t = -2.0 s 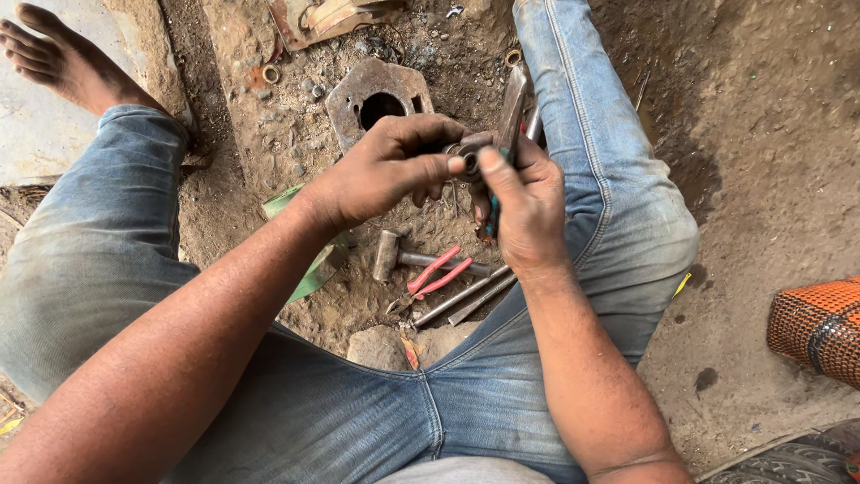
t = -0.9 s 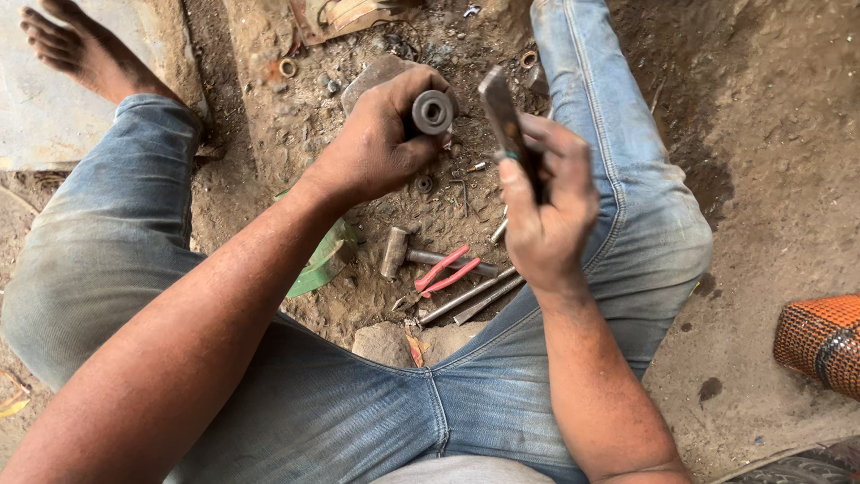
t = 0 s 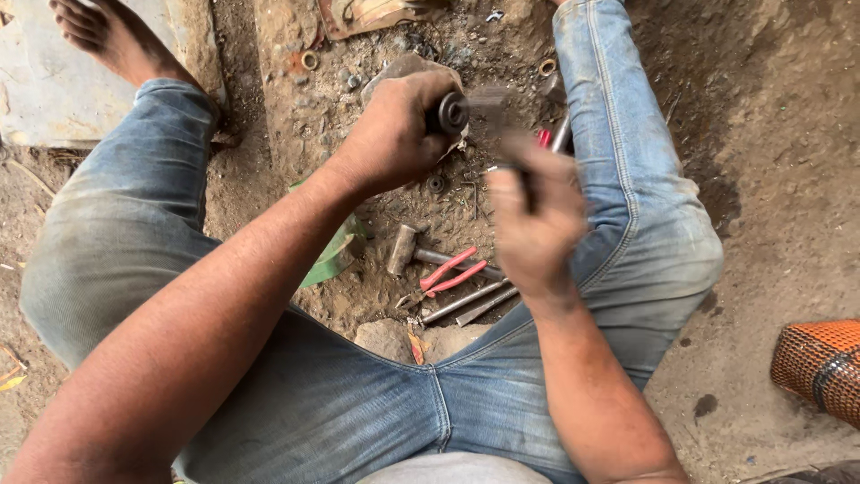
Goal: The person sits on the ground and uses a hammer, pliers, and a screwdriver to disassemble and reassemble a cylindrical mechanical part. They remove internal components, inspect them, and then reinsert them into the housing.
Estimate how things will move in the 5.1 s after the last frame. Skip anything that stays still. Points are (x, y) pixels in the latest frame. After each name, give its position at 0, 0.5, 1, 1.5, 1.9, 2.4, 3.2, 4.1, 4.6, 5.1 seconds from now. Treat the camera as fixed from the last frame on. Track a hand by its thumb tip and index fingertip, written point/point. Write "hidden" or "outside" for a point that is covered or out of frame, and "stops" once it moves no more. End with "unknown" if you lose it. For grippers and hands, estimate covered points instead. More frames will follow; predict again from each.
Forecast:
cylindrical metal rotor shaft with bearing: (449, 114) (450, 116) (442, 117) (449, 122) (449, 120) (442, 115) (452, 114) (466, 97) (445, 92) hidden
flat steel chisel with blue shank: (517, 159) (518, 146) (559, 134) (590, 168) (560, 197) (493, 156) (552, 165) (484, 157) (409, 246) (405, 255)
left hand: (452, 124)/(448, 114) (453, 140)/(459, 117) (480, 136)/(454, 99) (488, 127)/(449, 118) (481, 115)/(445, 109) (480, 118)/(455, 110) (467, 112)/(449, 108) (462, 101)/(472, 108) (445, 66)/(446, 90) (464, 63)/(467, 78)
right hand: (498, 167)/(514, 144) (504, 171)/(520, 147) (522, 175)/(551, 139) (512, 200)/(545, 164) (505, 198)/(513, 176) (487, 197)/(503, 156) (505, 185)/(537, 137) (465, 160)/(492, 117) (413, 256)/(412, 249) (417, 187)/(444, 165)

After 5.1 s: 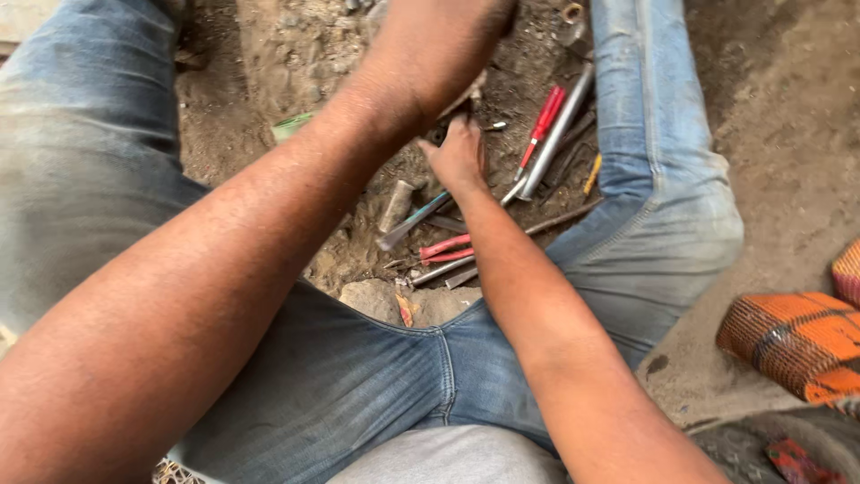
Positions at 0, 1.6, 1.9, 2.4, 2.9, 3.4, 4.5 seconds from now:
cylindrical metal rotor shaft with bearing: hidden outside outside hidden hidden hidden (518, 88)
thick round metal washer: (435, 134) (484, 107) (519, 117) (509, 125) (496, 136) (480, 149) (588, 90)
left hand: outside/(508, 10) outside outside/(514, 10) outside unknown
right hand: (419, 137)/(450, 114) (490, 106)/(494, 92) (522, 110)/(531, 92) (473, 78)/(483, 72) (445, 103)/(461, 106) (506, 122)/(512, 119) (558, 82)/(557, 60)

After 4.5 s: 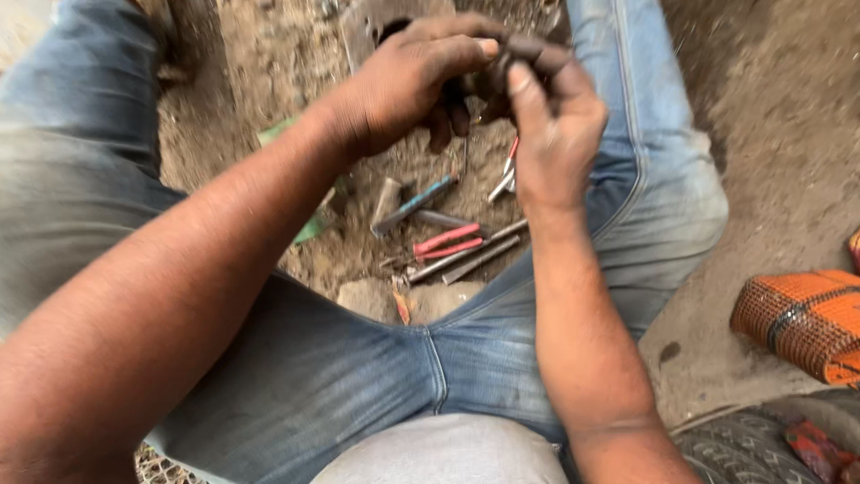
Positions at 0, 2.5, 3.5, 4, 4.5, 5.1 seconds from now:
cylindrical metal rotor shaft with bearing: (477, 78) (360, 81) (467, 119) (469, 116) (475, 119) (474, 112)
thick round metal washer: (508, 70) hidden (501, 128) (510, 116) (519, 118) (525, 115)
short dark metal bolt: hidden hidden (521, 136) (526, 120) (536, 122) hidden
left hand: (489, 47)/(505, 51) (345, 125)/(344, 64) (495, 168)/(516, 99) (501, 160)/(520, 90) (508, 161)/(526, 87) (500, 155)/(521, 73)
right hand: (517, 68)/(515, 47) (617, 267)/(631, 270) (527, 144)/(536, 131) (529, 139)/(534, 123) (538, 128)/(540, 119) (519, 156)/(544, 102)

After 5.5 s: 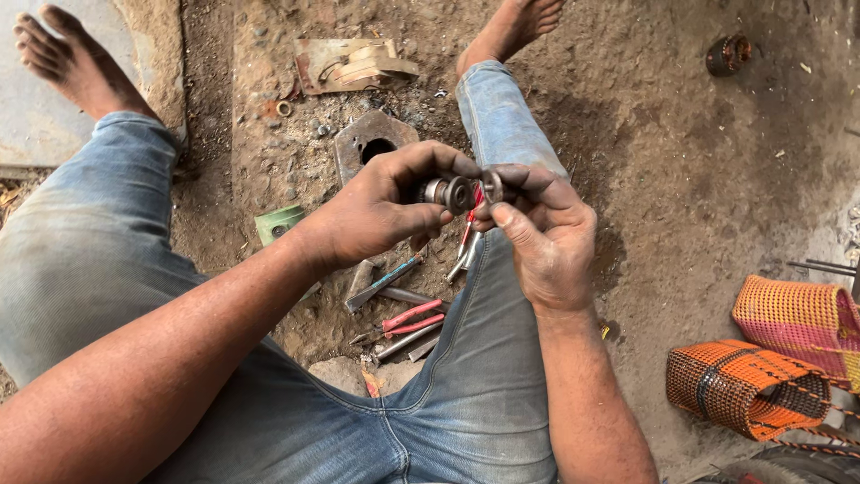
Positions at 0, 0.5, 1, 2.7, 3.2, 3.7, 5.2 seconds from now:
cylindrical metal rotor shaft with bearing: (446, 192) (443, 213) (443, 213) hidden hidden hidden hidden
flat steel chisel with blue shank: (384, 281) (384, 281) (384, 281) (384, 281) (384, 281) (384, 281) (404, 360)
small metal hammer: (374, 285) (374, 285) (374, 285) (374, 285) (374, 285) (374, 285) (384, 343)
thick round metal washer: (490, 186) (475, 199) (467, 208) hidden hidden hidden hidden
left hand: (444, 217)/(473, 174) (446, 198)/(467, 182) (446, 181)/(460, 198) unknown
right hand: (498, 208)/(499, 177) (479, 221)/(486, 193) (472, 230)/(480, 199) (311, 214)/(323, 203) (313, 202)/(331, 196) (667, 234)/(640, 226) (412, 386)/(399, 356)

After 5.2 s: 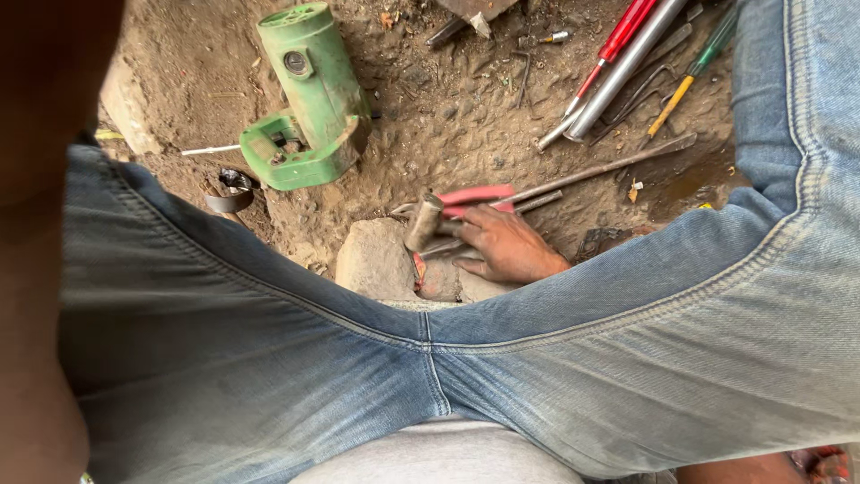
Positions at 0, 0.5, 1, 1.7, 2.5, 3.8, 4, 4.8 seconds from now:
right hand: (460, 266)/(453, 230) (512, 124)/(516, 114) (586, 80)/(594, 75) outside outside outside outside outside

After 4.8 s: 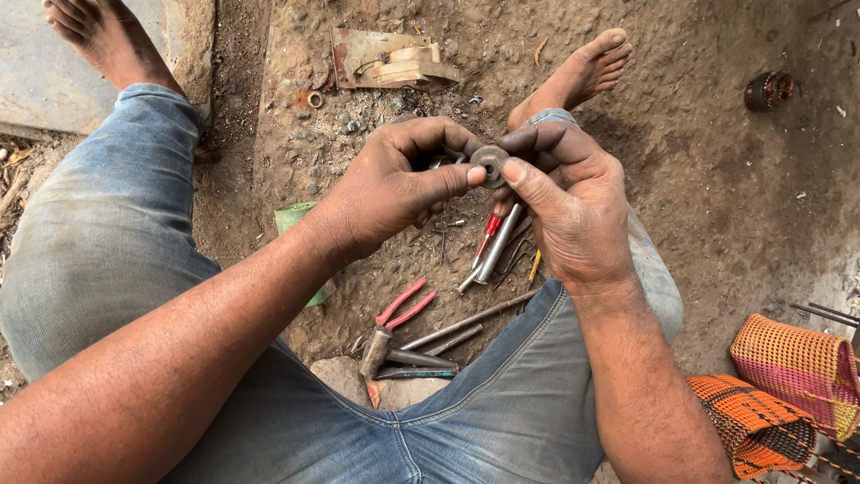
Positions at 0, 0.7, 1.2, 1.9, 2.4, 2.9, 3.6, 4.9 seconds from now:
cylindrical metal rotor shaft with bearing: (450, 161) (455, 167) (453, 169) (457, 173) (458, 178) (456, 180) (457, 182) (462, 173)
thick round metal washer: (489, 167) (478, 146) (479, 149) (482, 155) (485, 153) (483, 155) (482, 159) (549, 170)
left hand: (482, 178)/(483, 162) (469, 141)/(463, 158) (467, 140)/(463, 159) (470, 145)/(465, 162) (471, 154)/(469, 161) (469, 153)/(466, 160) (471, 158)/(465, 168) (444, 177)/(479, 140)
right hand: (517, 161)/(511, 141) (505, 174)/(496, 153) (505, 173)/(497, 153) (520, 168)/(514, 152) (517, 162)/(510, 151) (511, 171)/(507, 153) (507, 189)/(507, 172) (564, 166)/(543, 144)

